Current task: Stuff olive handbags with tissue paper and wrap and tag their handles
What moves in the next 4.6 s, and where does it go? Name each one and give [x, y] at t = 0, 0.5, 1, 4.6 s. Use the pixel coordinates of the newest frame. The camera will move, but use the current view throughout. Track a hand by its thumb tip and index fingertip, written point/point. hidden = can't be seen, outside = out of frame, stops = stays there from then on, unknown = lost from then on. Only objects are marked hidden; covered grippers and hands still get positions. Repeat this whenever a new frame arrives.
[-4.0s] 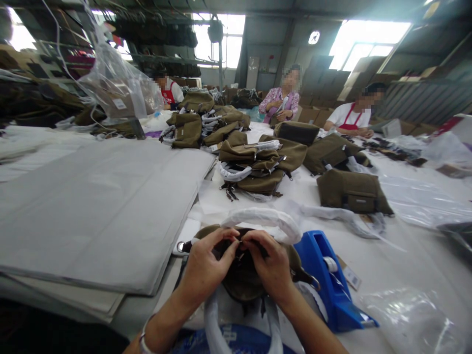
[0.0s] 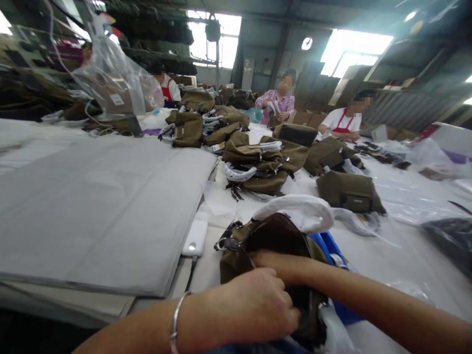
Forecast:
olive handbag with white-wrapped handles: [271, 270] [270, 274] [268, 280] [240, 286]
left hand: [286, 319]/[280, 320] [286, 327]/[273, 332] [282, 326]/[279, 329] [161, 235]/[151, 217]

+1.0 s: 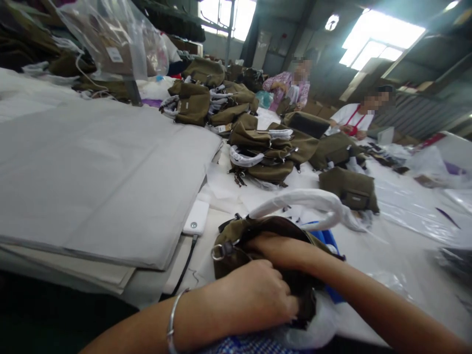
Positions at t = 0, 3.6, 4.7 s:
olive handbag with white-wrapped handles: [265, 264] [251, 268] [216, 237]
large white tissue paper sheet: [111, 177] [111, 177] [70, 172]
left hand: [284, 306]/[281, 308] [161, 211]/[152, 193] [149, 187]/[152, 191]
right hand: [254, 253]/[245, 256] [245, 322]/[213, 324] [193, 157]/[194, 178]

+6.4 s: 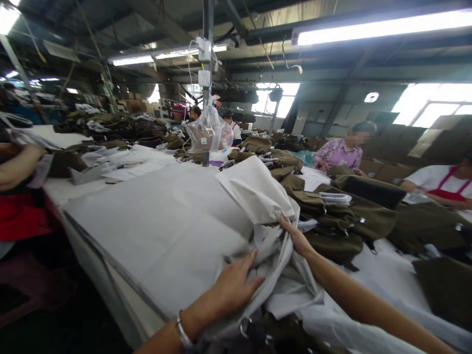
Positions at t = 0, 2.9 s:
large white tissue paper sheet: [265, 246] [241, 237]
left hand: [267, 282]/[262, 251] [236, 223]/[231, 211]
right hand: [277, 218]/[271, 218] [259, 221]/[254, 226]

